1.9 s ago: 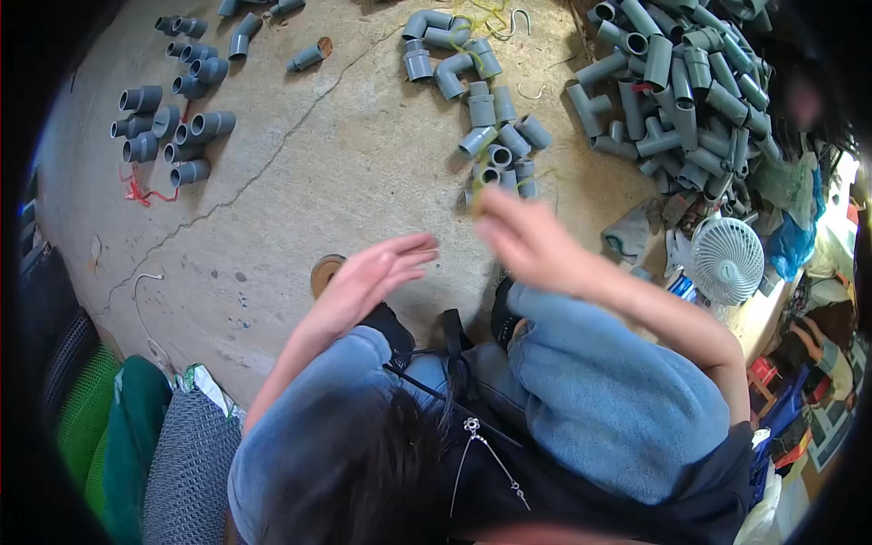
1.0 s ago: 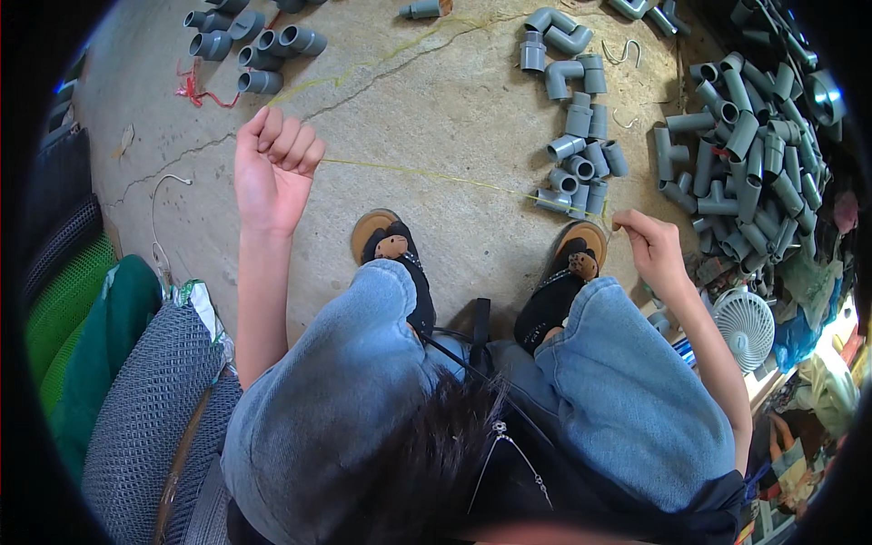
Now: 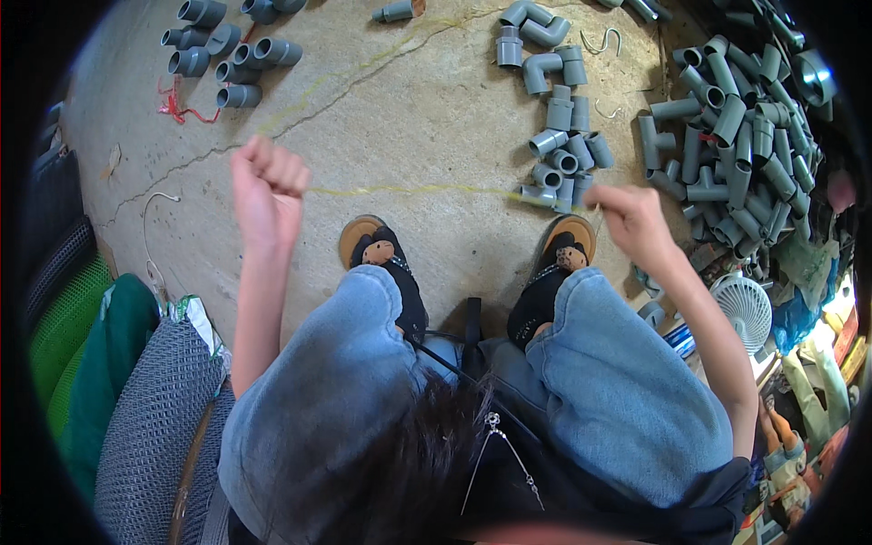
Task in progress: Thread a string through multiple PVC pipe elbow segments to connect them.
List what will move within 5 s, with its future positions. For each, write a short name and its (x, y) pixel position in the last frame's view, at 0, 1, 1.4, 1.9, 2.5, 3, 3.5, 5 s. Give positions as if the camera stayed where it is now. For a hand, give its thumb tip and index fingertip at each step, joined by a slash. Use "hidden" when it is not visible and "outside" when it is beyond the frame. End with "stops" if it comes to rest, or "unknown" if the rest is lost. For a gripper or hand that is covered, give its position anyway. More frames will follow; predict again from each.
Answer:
yellow string: (436, 188) (469, 178) (463, 189) (493, 202) (503, 215) (476, 184) (553, 231) (564, 168)
left hand: (251, 137)/(252, 176) (190, 247)/(193, 252) (200, 248)/(203, 254) unknown
right hand: (610, 205)/(592, 199) (761, 163)/(757, 178) (828, 160)/(823, 172) (832, 184)/(827, 174) (832, 195)/(833, 195) (612, 203)/(601, 186) (585, 223)/(581, 197) (810, 249)/(812, 248)

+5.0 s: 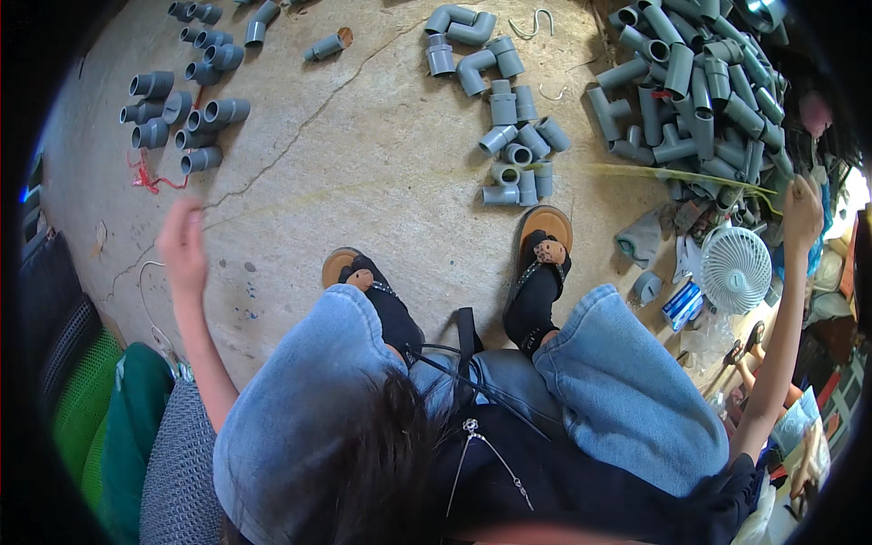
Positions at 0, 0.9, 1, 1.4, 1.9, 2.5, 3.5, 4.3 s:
yellow string: (504, 165) (509, 194) (510, 194) (509, 196) (501, 199) (633, 175) (456, 195) (426, 226)
left hand: (192, 211)/(198, 210) (242, 227)/(227, 250) (239, 225)/(225, 248) (240, 226)/(226, 250) (239, 226)/(225, 251) (202, 226)/(198, 255) (208, 197)/(201, 231) (159, 227)/(168, 219)
right hand: (796, 180)/(797, 179) (806, 198)/(810, 202) (805, 199)/(809, 204) (808, 205)/(811, 208) (811, 209)/(815, 212) (792, 175)/(793, 192) (779, 180)/(781, 185) (609, 246)/(612, 221)

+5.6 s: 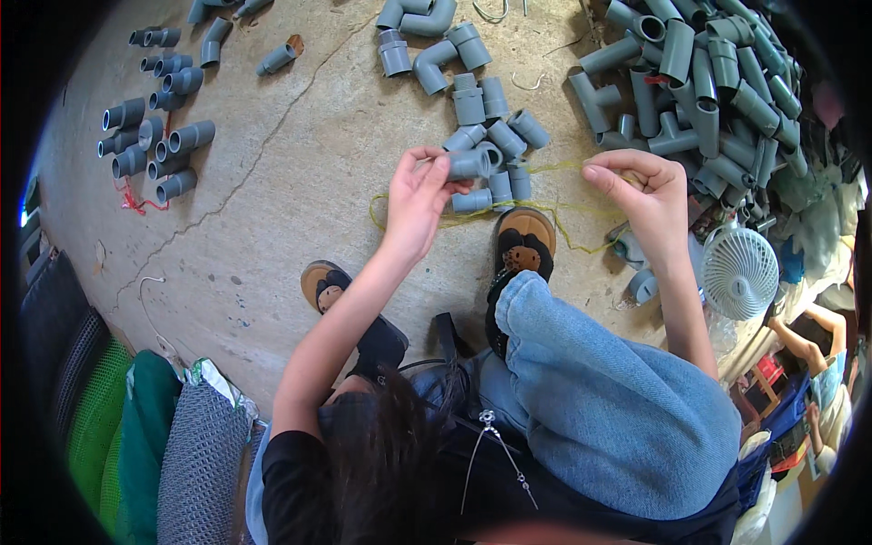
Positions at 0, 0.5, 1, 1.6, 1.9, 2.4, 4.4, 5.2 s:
yellow string: (559, 166) (553, 178) (552, 176) (547, 168) (538, 176) (559, 243) (267, 296) (316, 251)
gray PVC pipe fitting: (470, 163) (492, 165) (498, 168) (494, 158) (497, 162) (488, 146) (427, 304) (427, 304)
left hand: (442, 162)/(444, 155) (457, 152)/(476, 142) (465, 157)/(483, 147) (460, 153)/(480, 141) (461, 154)/(479, 141) (458, 158)/(463, 131) unknown
right hand: (589, 176)/(590, 170) (585, 191)/(585, 176) (595, 191)/(592, 173) (577, 180)/(577, 170) (566, 188)/(570, 177) (531, 157)/(529, 146) (554, 239)/(553, 233) (559, 255)/(549, 236)

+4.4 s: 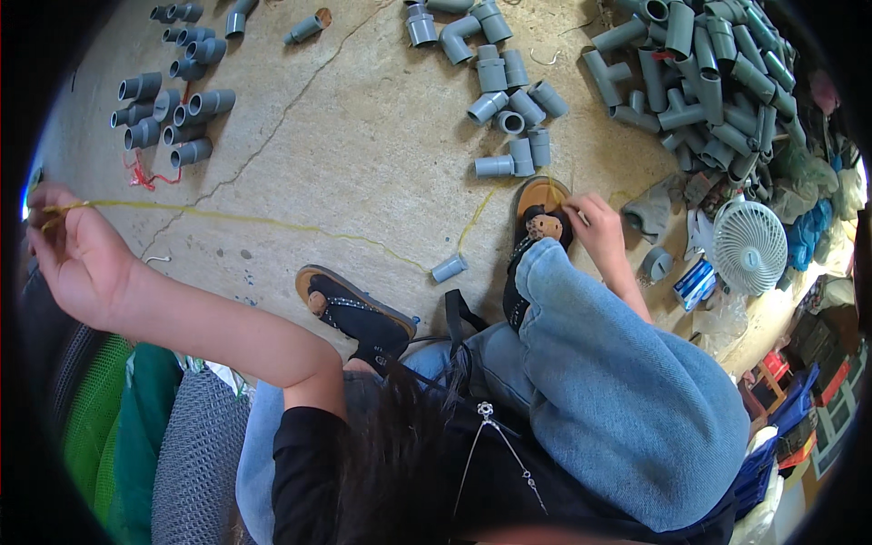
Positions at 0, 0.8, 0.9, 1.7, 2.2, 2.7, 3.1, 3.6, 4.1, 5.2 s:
yellow string: (293, 226) (350, 182) (426, 191) (489, 209) (558, 140) (542, 129) (566, 145) (576, 144) (538, 130) (522, 115)
gray PVC pipe fitting: (493, 166) (493, 166) (493, 166) (493, 166) (498, 174) (508, 119) (526, 135) (535, 131) (497, 108) (491, 110)
right hand: (573, 210)/(572, 203) (578, 225)/(567, 207) (576, 180)/(572, 136) (533, 157)/(514, 153) (586, 150)/(579, 150) (569, 144)/(567, 138) (542, 140)/(548, 126) (545, 142)/(548, 124) (544, 143)/(553, 122) (552, 129)/(552, 119)

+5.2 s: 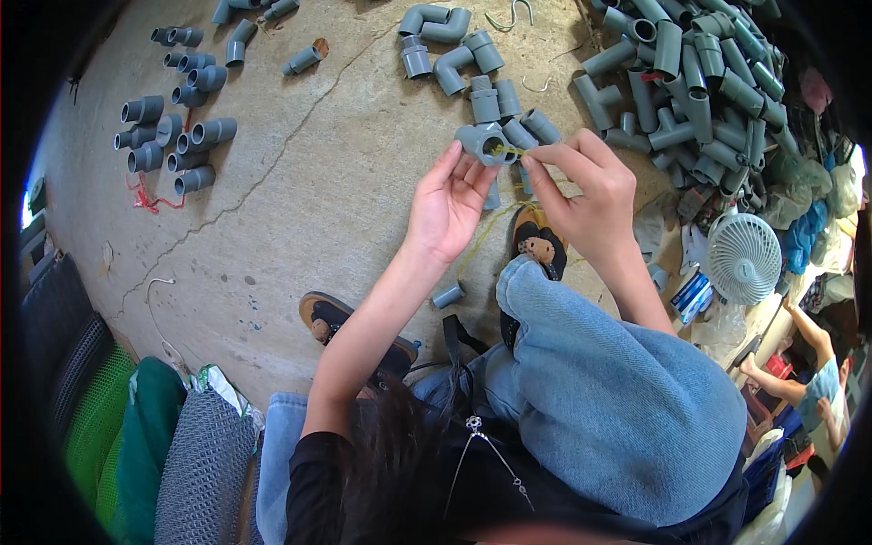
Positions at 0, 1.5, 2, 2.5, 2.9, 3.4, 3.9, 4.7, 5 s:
yellow string: (512, 150) (475, 246) (517, 192) (474, 245) (474, 248) (297, 221) (281, 251) (467, 246) (550, 180)
gray PVC pipe fitting: (448, 296) (448, 296) (448, 296) (448, 296) (448, 296) (448, 296) (423, 273) (414, 269) (410, 267)
gray PVC pipe fitting: (484, 143) (516, 185) (534, 188) (534, 189) (515, 197) (474, 251) (491, 262) stops
left hand: (453, 146)/(469, 139) (488, 175)/(491, 169) (503, 176)/(504, 165) (512, 195)/(512, 165) (468, 196)/(466, 198) (59, 306)/(44, 278) (84, 283)/(87, 220) (487, 177)/(467, 183) (490, 193)/(464, 179)
right hand: (541, 163)/(541, 153) (521, 186)/(513, 177) (527, 193)/(520, 179) (525, 194)/(517, 176) (526, 192)/(509, 172) (498, 266)/(463, 251) (493, 268)/(464, 243) (564, 181)/(556, 168) (572, 184)/(570, 176)

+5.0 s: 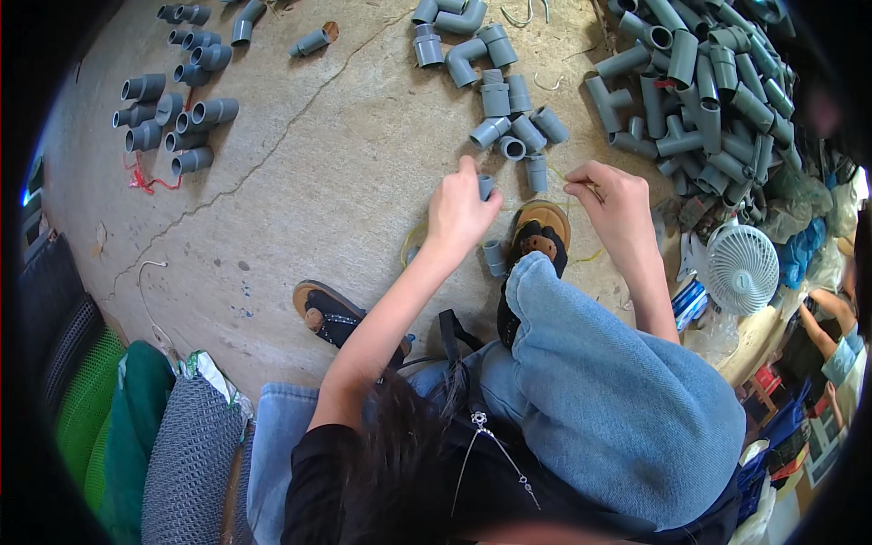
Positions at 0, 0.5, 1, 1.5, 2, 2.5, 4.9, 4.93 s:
yellow string: (561, 178) (585, 166) (517, 146) (527, 136) (507, 142) (571, 160) (311, 193) (310, 192)
gray PVC pipe fitting: (484, 187) (386, 96) (446, 109) (468, 118) (479, 124) (517, 148) (502, 229) (501, 229)
left hand: (497, 187)/(472, 171) (366, 101)/(371, 93) (403, 110)/(437, 93) (427, 114)/(457, 101) (437, 119)/(473, 107) (495, 145)/(477, 117) (50, 184)/(58, 177) (50, 184)/(58, 177)
right hand: (583, 185)/(582, 176) (619, 183)/(627, 174) (564, 166)/(569, 152) (559, 156)/(566, 146) (528, 163)/(534, 153) (534, 157)/(545, 130) (524, 231)/(515, 219) (523, 230)/(512, 217)

